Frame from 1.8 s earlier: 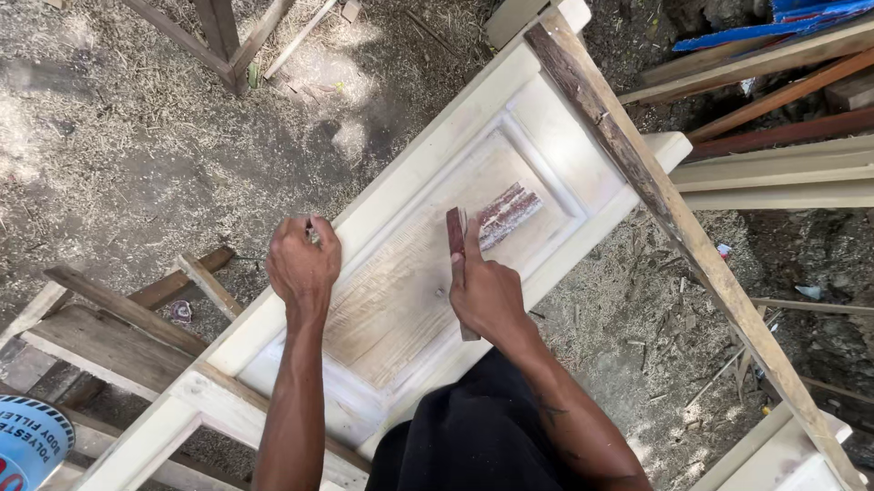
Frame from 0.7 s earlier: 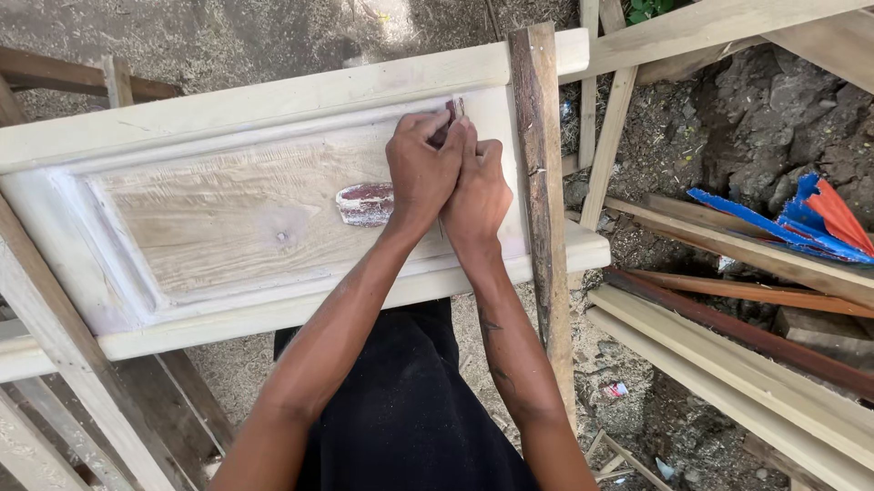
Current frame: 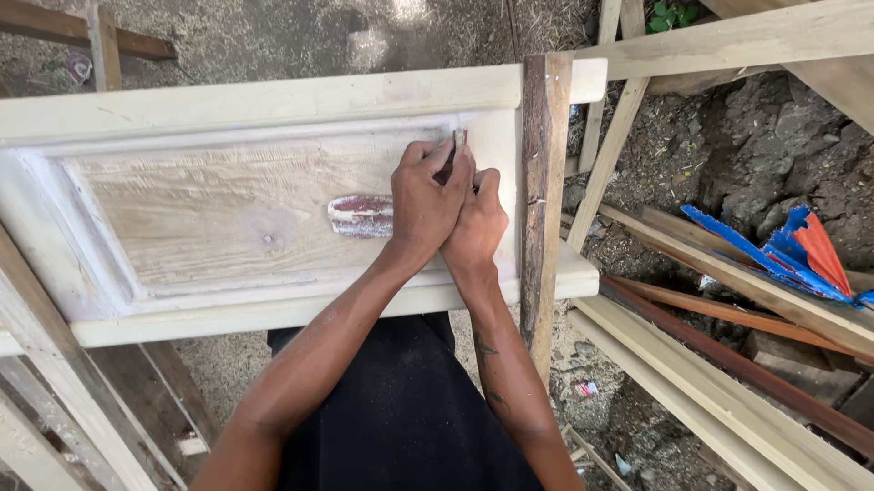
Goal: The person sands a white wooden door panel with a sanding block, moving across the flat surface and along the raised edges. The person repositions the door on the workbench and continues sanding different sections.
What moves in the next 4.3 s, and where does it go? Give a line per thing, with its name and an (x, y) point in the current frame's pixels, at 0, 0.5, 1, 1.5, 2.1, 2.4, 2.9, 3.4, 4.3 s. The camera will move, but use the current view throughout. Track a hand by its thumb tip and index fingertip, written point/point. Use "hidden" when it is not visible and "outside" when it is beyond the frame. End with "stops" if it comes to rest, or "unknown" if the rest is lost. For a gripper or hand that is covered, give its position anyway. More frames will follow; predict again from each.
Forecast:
wooden sanding stick wrapped in red sandpaper: (455, 158) (457, 176) (455, 202) (508, 212) (453, 185) (450, 231) (427, 175) (429, 193) (444, 195)
worn red and white folded sandpaper: (365, 215) (365, 215) (365, 215) (330, 255) (317, 254) stops
left hand: (466, 154)/(457, 147) (466, 171)/(463, 169) (464, 193)/(458, 184) (388, 239)/(385, 209) (265, 280)/(254, 266) (267, 279)/(259, 268) (218, 297)/(212, 292) (220, 290)/(214, 280) (232, 295)/(227, 289)
right hand: (442, 188)/(457, 172) (436, 213)/(451, 205) (439, 220)/(456, 199) (508, 216)/(512, 198) (467, 189)/(451, 166) (459, 247)/(454, 217) (420, 180)/(440, 160) (426, 203)/(442, 185) (440, 207)/(454, 197)

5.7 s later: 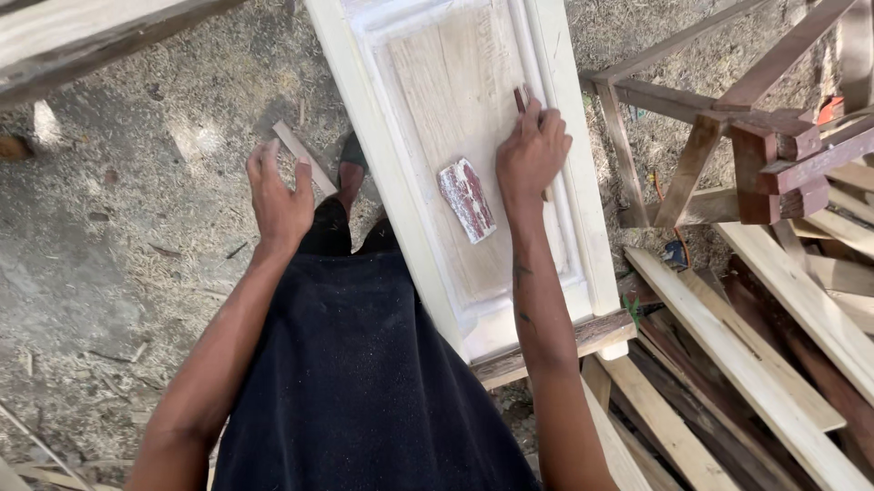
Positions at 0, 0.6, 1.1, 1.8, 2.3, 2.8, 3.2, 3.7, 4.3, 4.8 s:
wooden sanding stick wrapped in red sandpaper: (524, 112) (543, 205) (510, 63) (509, 58) (516, 59) (523, 83) (528, 106) (506, 25) (406, 145) (405, 151)
left hand: (304, 156)/(270, 136) (371, 72)/(324, 72) (370, 70)/(324, 71) (373, 75)/(328, 74) (373, 74)/(323, 70) (374, 76)/(328, 70) (372, 75)/(327, 69) (373, 77)/(327, 72) (354, 68)/(330, 66) (349, 51)/(331, 52)
right hand: (523, 116)/(532, 97) (544, 217)/(551, 202) (514, 89)/(513, 67) (515, 84)/(513, 65) (516, 71)/(524, 50) (525, 98)/(529, 78) (533, 126)/(535, 104) (514, 49)/(515, 25) (410, 170)/(411, 143) (410, 171)/(412, 149)

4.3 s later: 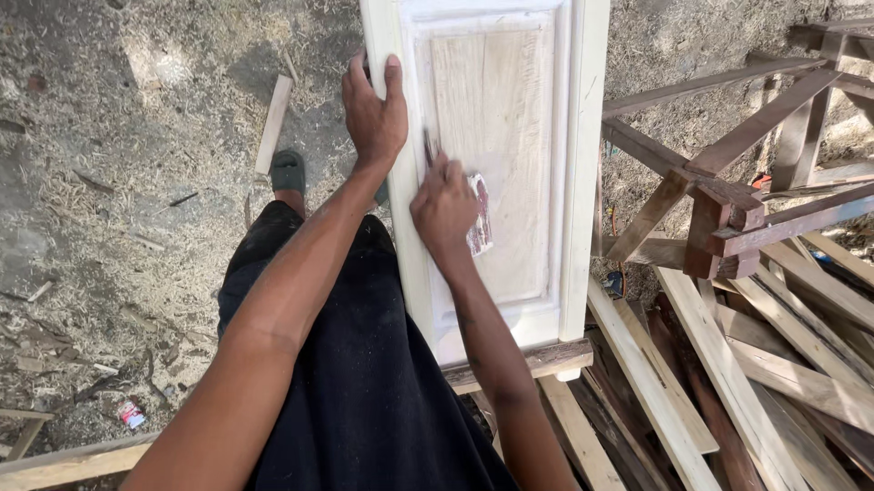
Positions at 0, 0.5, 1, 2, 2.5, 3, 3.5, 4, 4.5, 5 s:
wooden sanding stick wrapped in red sandpaper: (432, 153) (431, 159) (430, 122) (415, 83) (415, 55) (416, 96) (424, 144) (418, 141) (430, 135) (416, 44)
left hand: (393, 61)/(363, 49) (394, 44)/(370, 37) (393, 59)/(369, 51) (390, 53)/(357, 42) (390, 47)/(356, 37) (393, 51)/(353, 36) (424, 122)/(429, 122) (417, 115)/(418, 123) (426, 112)/(426, 116) (398, 12)/(349, 4)
right hand: (430, 178)/(438, 151) (432, 180)/(438, 159) (425, 139)/(436, 116) (413, 98)/(423, 78) (412, 64)/(422, 56) (416, 113)/(430, 88) (431, 158)/(438, 140) (424, 169)/(435, 146) (430, 131)/(429, 126) (414, 51)/(427, 30)

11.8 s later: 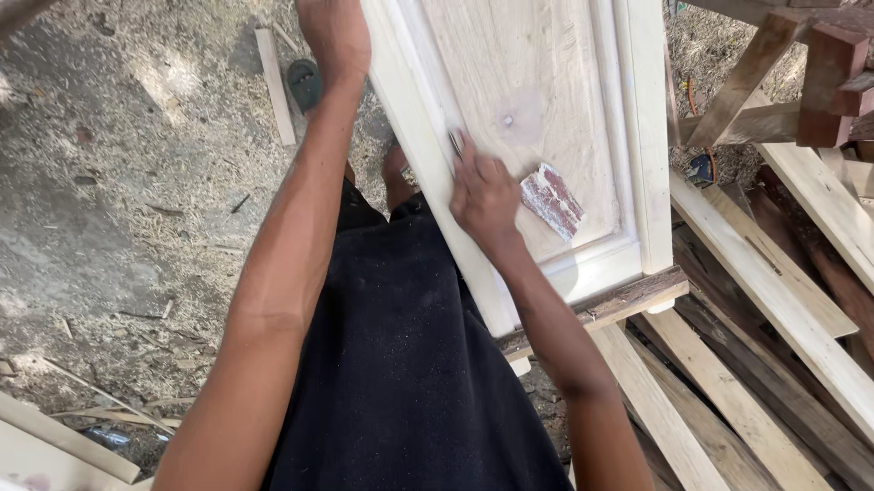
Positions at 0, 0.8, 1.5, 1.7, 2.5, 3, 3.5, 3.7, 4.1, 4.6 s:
wooden sanding stick wrapped in red sandpaper: (459, 147) (613, 154) (603, 109) outside outside (540, 60) outside outside outside outside
left hand: outside outside outside outside outside (439, 11)/outside outside outside outside outside
right hand: (458, 153)/(462, 125) (611, 158)/(623, 140) (600, 108)/(612, 88) (584, 4)/outside outside (542, 57)/(559, 35) outside outside outside outside

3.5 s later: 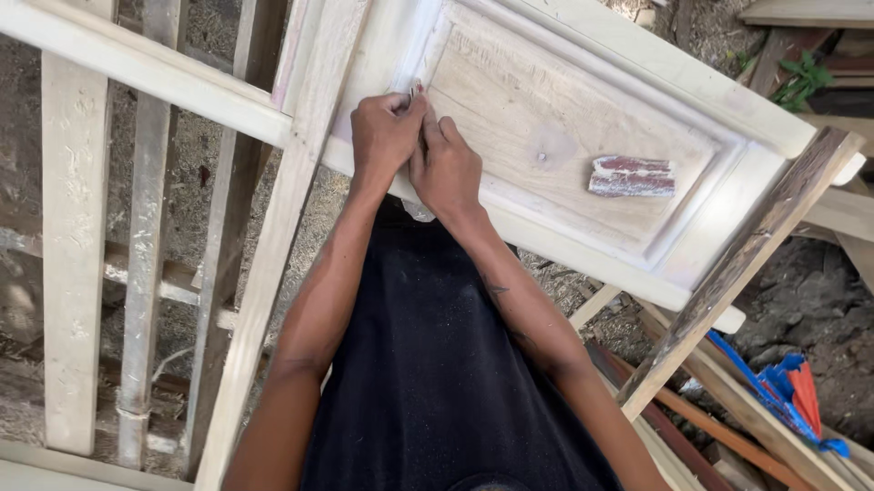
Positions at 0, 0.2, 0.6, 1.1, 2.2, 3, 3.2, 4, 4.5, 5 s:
wooden sanding stick wrapped in red sandpaper: (418, 116) (417, 105) (425, 83) (437, 54) (434, 54) (446, 36) (438, 47) (527, 209) (545, 229) (579, 270)
left hand: (426, 94)/(419, 113) (422, 73)/(411, 96) (441, 70)/(425, 74) (445, 53)/(432, 54) (440, 51)/(435, 47) (448, 45)/(440, 45) (444, 50)/(439, 45) (441, 19)/(451, 26) (437, 15)/(451, 16) (461, 91)/(475, 71)
right hand: (418, 143)/(427, 111) (402, 141)/(425, 112) (396, 133)/(428, 106) (402, 102)/(410, 111) (401, 107)/(411, 112) (405, 105)/(418, 110) (404, 104)/(415, 108) (514, 221)/(534, 205) (534, 239)/(551, 225) (561, 280)/(578, 269)

